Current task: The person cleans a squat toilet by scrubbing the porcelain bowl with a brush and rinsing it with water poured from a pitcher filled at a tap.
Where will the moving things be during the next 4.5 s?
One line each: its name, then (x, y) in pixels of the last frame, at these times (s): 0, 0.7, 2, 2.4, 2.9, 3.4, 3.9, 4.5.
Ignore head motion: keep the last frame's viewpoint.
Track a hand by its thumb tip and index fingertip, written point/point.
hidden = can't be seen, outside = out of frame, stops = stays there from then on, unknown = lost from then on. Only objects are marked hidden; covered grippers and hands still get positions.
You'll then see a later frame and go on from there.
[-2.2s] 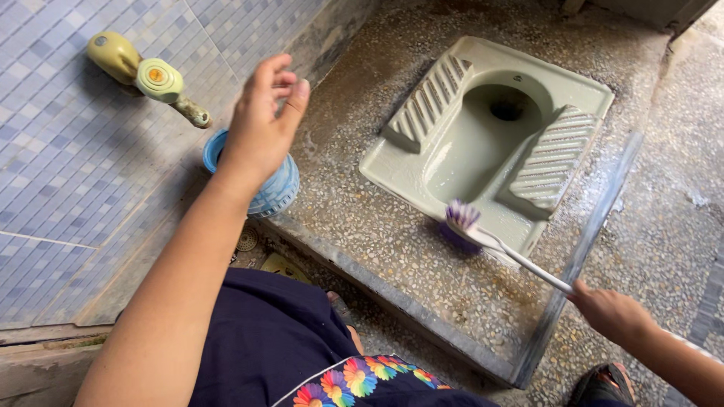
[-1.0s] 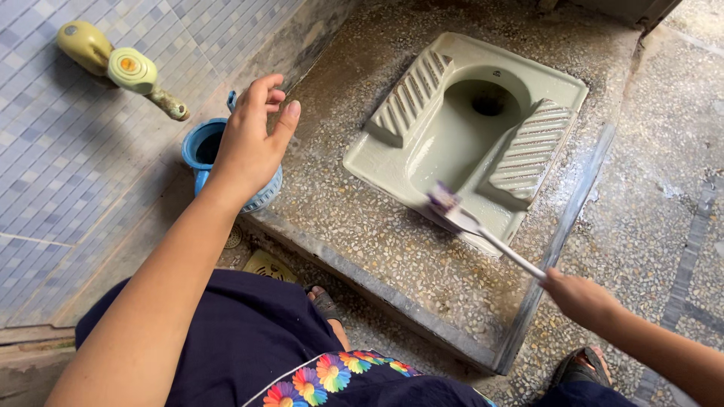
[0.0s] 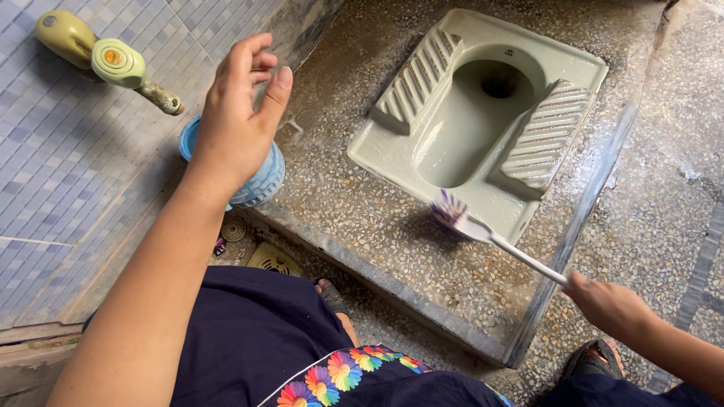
white toilet brush with purple bristles: (540, 268) (517, 260) (483, 237) (483, 238) (488, 243) (488, 238) (465, 236) (459, 234)
blue plastic pitcher with spout: (249, 173) (234, 161) (334, 191) (364, 187) (376, 190) (367, 186) (318, 178) (242, 171)
left hand: (288, 75)/(267, 39) (217, 172)/(198, 192) (307, 179)/(300, 203) (347, 170)/(331, 185) (364, 173)/(345, 183) (351, 169)/(335, 184) (289, 163)/(280, 184) (210, 160)/(218, 186)
right hand: (561, 293)/(573, 288) (531, 280)/(544, 278) (494, 242)/(492, 263) (493, 243)/(490, 263) (495, 243)/(493, 263) (499, 238)/(495, 259) (476, 236)/(471, 263) (457, 245)/(455, 254)

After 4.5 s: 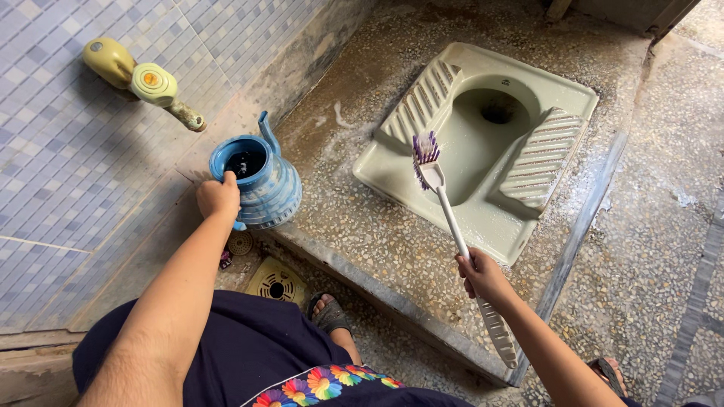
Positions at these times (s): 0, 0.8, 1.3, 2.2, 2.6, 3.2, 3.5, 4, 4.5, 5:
white toilet brush with purple bristles: (462, 245) (420, 197) (472, 211) (438, 237) (438, 257) (422, 248) (486, 271) (476, 273) (452, 249) (431, 231)
left hand: (227, 170)/(233, 195) (300, 117)/(318, 131) (319, 104)/(331, 111) (342, 112)/(354, 122) (351, 126)/(364, 132) (332, 116)/(347, 122) (325, 120)/(342, 123) (325, 108)/(342, 110) (329, 107)/(342, 110) (338, 106)/(352, 114)
right hand: (459, 256)/(458, 265) (426, 207)/(433, 214) (476, 225)/(485, 234) (443, 248)/(454, 267) (444, 269)/(459, 285) (429, 259)/(442, 273) (491, 281)/(511, 301) (479, 281)/(497, 300) (460, 262)/(479, 278) (438, 242)/(456, 261)

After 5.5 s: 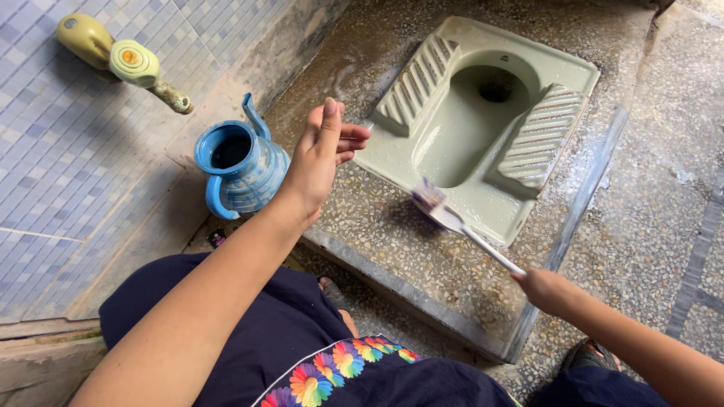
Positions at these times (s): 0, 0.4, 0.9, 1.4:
white toilet brush with purple bristles: (506, 262) (513, 246) (456, 221) (611, 249)
left hand: (328, 105)/(344, 105) (328, 106)/(347, 108) (334, 106)/(346, 113) (346, 109)/(364, 118)
right hand: (512, 274)/(535, 298) (523, 264)/(541, 283) (464, 234)/(478, 253) (620, 265)/(642, 280)

